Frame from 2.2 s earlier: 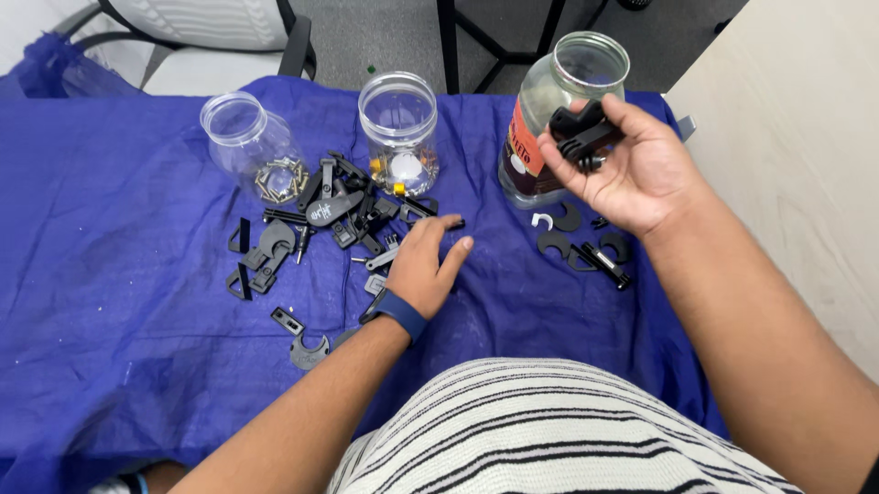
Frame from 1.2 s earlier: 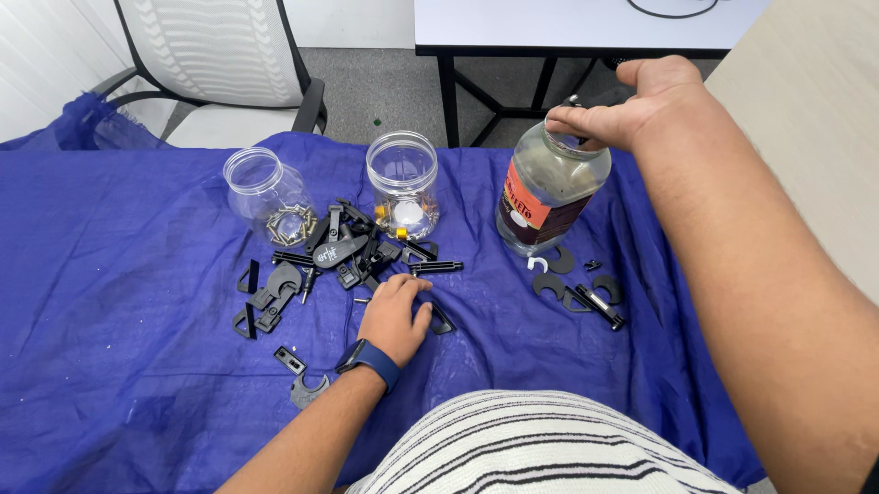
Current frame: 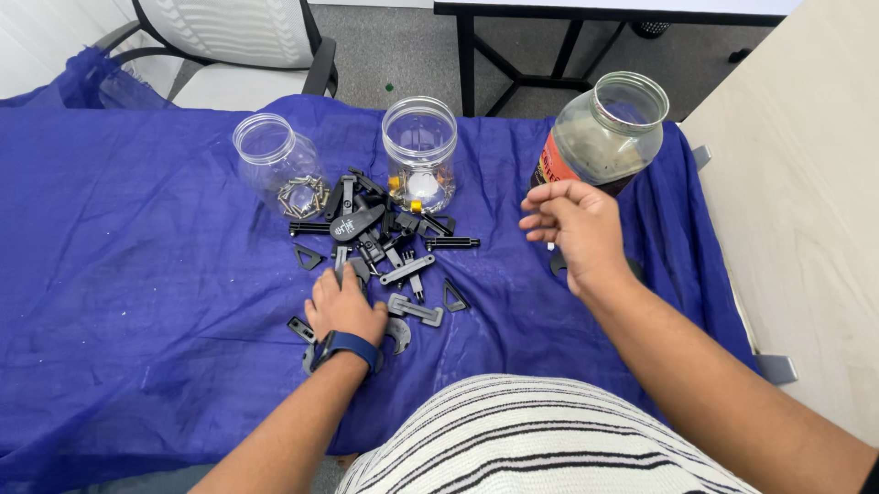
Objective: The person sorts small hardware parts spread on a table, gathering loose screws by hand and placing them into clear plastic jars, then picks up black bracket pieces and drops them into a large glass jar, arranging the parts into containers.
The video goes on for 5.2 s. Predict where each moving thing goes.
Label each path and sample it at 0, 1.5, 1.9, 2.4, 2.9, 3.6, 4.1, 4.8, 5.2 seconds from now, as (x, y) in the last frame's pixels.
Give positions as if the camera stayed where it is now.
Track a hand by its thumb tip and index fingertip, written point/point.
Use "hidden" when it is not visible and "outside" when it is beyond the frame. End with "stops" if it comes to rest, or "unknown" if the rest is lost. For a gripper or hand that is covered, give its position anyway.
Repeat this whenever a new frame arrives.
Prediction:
large handful of black plastic brackets: (365, 225) (388, 246) (391, 268) (401, 263) (401, 257) (421, 267) (425, 270) (433, 259) (489, 241)
dark grey T-shaped bracket: (415, 310) (415, 310) (415, 310) (423, 302) (411, 292) hidden hidden hidden hidden
grey flat link bar: (408, 269) (408, 269) (408, 269) (443, 270) (482, 286) stops
left hand: (382, 302)/(346, 258) (407, 223)/(384, 188) (415, 256)/(387, 237) (427, 300)/(395, 228) (403, 272)/(402, 238) (450, 291)/(417, 247) (430, 300)/(430, 231) (426, 286)/(428, 243) (485, 270)/(488, 222)
right hand: (545, 204)/(532, 198) (529, 268)/(517, 270) (527, 287)/(514, 288) (527, 298)/(514, 299) (524, 297)/(513, 297) (518, 278)/(504, 279) (525, 282)/(509, 284) (524, 281)/(510, 283) (543, 246)/(506, 270)

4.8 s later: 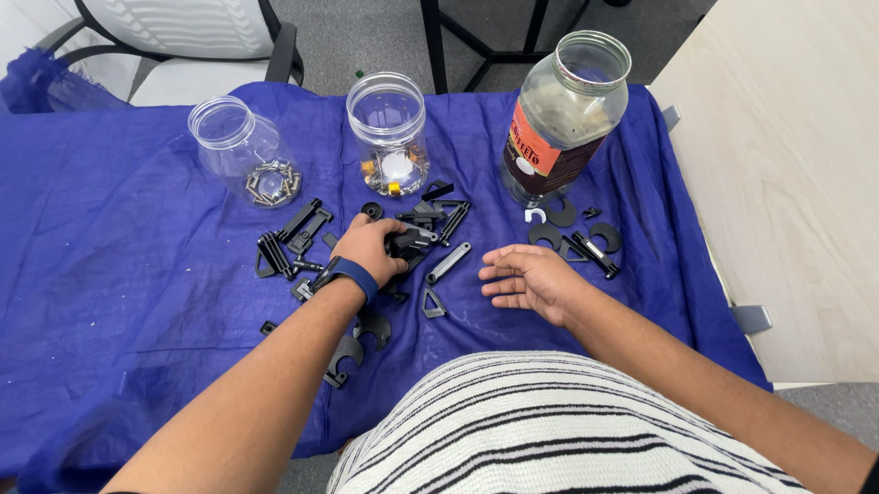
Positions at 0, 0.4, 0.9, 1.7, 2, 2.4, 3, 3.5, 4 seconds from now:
large handful of black plastic brackets: (408, 243) (459, 218) (515, 260) (518, 249) (521, 246) (529, 236) (612, 147) (647, 85) (632, 55)
left hand: (403, 270)/(403, 227) (458, 247)/(457, 199) (500, 289)/(527, 226) (480, 226)/(506, 136) (493, 226)/(454, 137) (447, 179)/(467, 176) (436, 180)/(452, 185) (442, 216)/(445, 213) (437, 220)/(439, 214)
right hand: (499, 256)/(486, 260) (514, 219)/(481, 247) (533, 211)/(483, 221) (542, 221)/(505, 213) (545, 222)/(496, 204) (554, 211)/(508, 196) (650, 124)/(604, 99) (676, 76)/(636, 51) (672, 43)/(623, 15)

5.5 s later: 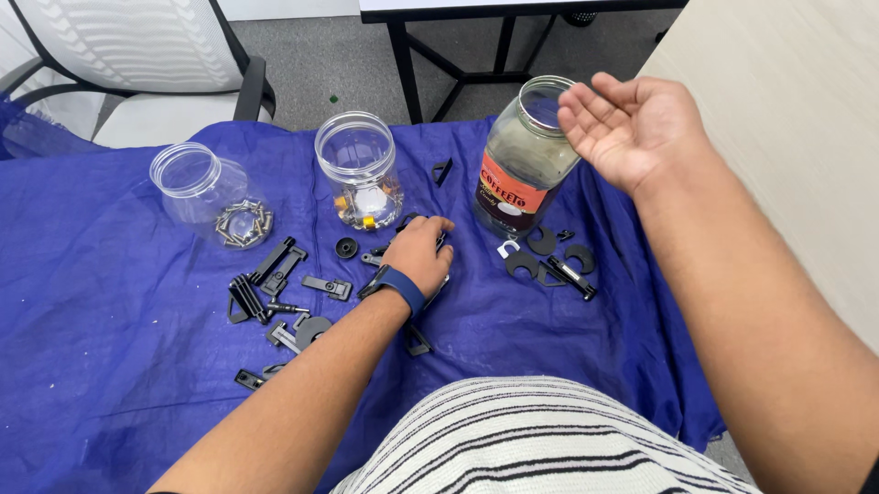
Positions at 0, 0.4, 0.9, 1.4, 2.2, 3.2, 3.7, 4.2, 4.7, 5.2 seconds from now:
black triangular bracket: (441, 172) (441, 172) (442, 170) (442, 169) hidden (466, 222) (497, 183) (530, 133) (568, 95) hidden
bunch of black thumbscrews and a bracket: (569, 276) (569, 276) (569, 276) (564, 277) (556, 278) (592, 84) hidden hidden hidden hidden
left hand: (449, 248)/(448, 225) (452, 245)/(453, 220) (459, 208)/(468, 164) (448, 210)/(450, 193) (446, 219)/(454, 210) (457, 239)/(458, 220) (484, 196)/(491, 178) (521, 158)/(517, 141) (466, 173)/(469, 183) (302, 314)/(294, 317)
right hand: (617, 90)/(599, 78) (613, 198)/(608, 186) (557, 239)/(571, 216) (535, 273)/(540, 235) (550, 267)/(543, 257) (617, 46)/(634, 44) (573, 110)/(554, 104) (540, 147)/(539, 115) (583, 91)/(594, 81) (553, 103)/(549, 87)

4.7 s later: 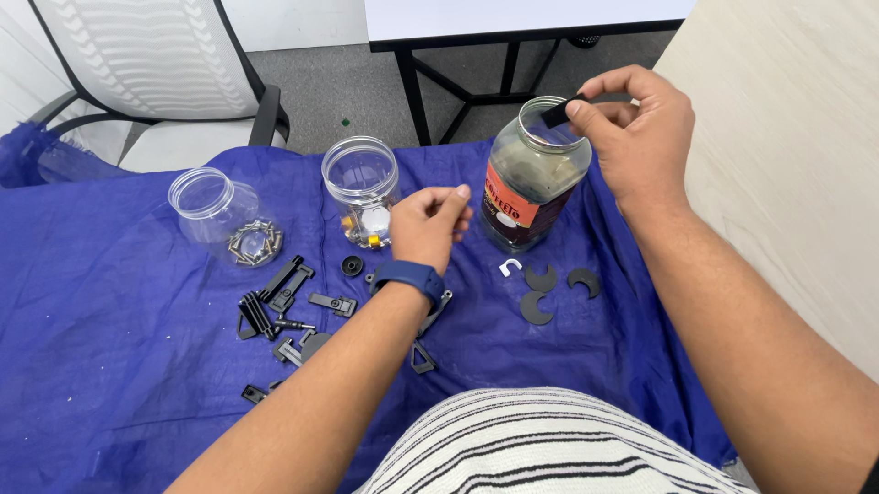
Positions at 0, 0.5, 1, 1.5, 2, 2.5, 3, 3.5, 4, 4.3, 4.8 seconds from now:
black crescent-shaped plate: (315, 344) (315, 344) (317, 346) (352, 341) (437, 327) (474, 333) (466, 313) (460, 281) (533, 143) (549, 120) hidden
black plastic mounting clip: hidden (336, 356) (336, 356) (341, 355) (345, 353) (349, 352) (420, 292) (466, 258) (560, 132) (573, 106) hidden
left hand: (465, 188)/(468, 198) (306, 327)/(298, 330) (331, 355)/(296, 339) (361, 349)/(346, 341) (374, 344)/(365, 322) (343, 363)/(338, 341) (418, 308)/(417, 279) (448, 284)/(454, 260) (341, 294)/(341, 286) (340, 355)/(284, 331) (372, 372)/(323, 330)
right hand: (575, 109)/(586, 99) (548, 120)/(543, 105) (499, 247)/(486, 240) (445, 340)/(432, 333) (438, 332)/(431, 332) (473, 331)/(473, 329) (473, 308)/(470, 298) (470, 278)/(476, 267) (550, 149)/(578, 118) (563, 123)/(573, 108) (572, 140)/(558, 122)

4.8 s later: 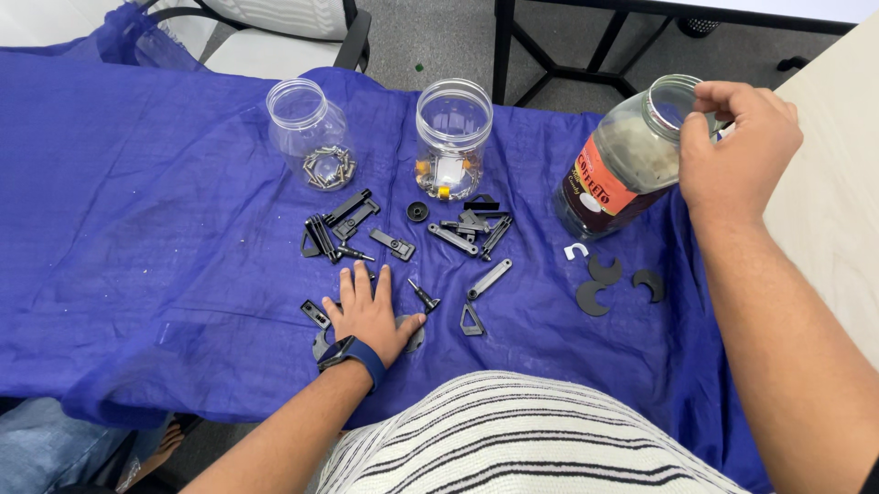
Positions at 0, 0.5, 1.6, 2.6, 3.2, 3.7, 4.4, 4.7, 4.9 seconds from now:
flat black slotted bracket: (315, 314) hidden (417, 256) (519, 284) (533, 281) stops
dark grey T-shaped bracket: hidden (382, 284) hidden (512, 291) (519, 302) (532, 297) (526, 296) (508, 277) (505, 276)
left hand: (420, 320)/(380, 268) (388, 302)/(375, 270) (416, 266)/(418, 242) (526, 309)/(528, 261) (513, 299)/(512, 267) (517, 306)/(513, 264) (517, 302)/(510, 281) (495, 279)/(504, 272) (498, 284)/(505, 270)
right hand: (706, 129)/(698, 106) (568, 266)/(568, 217) (521, 313)/(507, 298) (536, 265)/(511, 270) (548, 274)/(527, 278) (557, 274)/(525, 276) (562, 269)/(531, 270) (562, 269)/(537, 271) (561, 273)/(538, 276)

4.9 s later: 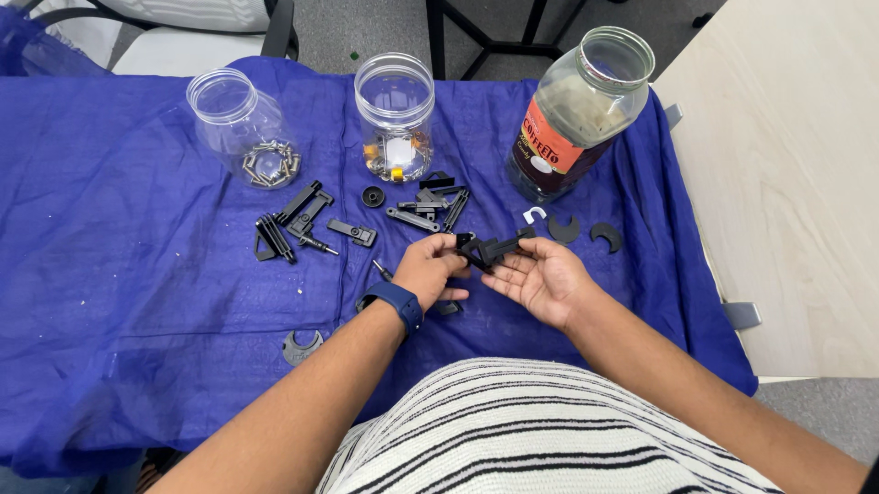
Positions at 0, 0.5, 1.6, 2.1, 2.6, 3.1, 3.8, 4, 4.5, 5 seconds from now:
flat black slotted bracket: (500, 247) (493, 251) (500, 269) (520, 252) (538, 234) (638, 158) (698, 40) (685, 65) (493, 254) (493, 196)
dark grey T-shaped bracket: (470, 250) (460, 243) (468, 240) (483, 239) (483, 237) (573, 139) hidden hidden hidden hidden
left hand: (464, 260)/(469, 246) (464, 252)/(465, 249) (460, 247)/(454, 232) (475, 251)/(465, 249) (448, 246)/(442, 251) (412, 292)/(378, 249) (403, 295)/(370, 247) (403, 295)/(371, 248) (388, 281)/(374, 268) (396, 282)/(389, 274)
right hand: (524, 241)/(503, 247) (512, 244)/(484, 250) (482, 244)/(482, 253) (489, 247)/(489, 239) (505, 238)/(502, 239) (588, 151)/(603, 151) (649, 32)/(660, 43) (664, 67)/(653, 78) (500, 233)/(493, 247) (509, 207)/(515, 196)

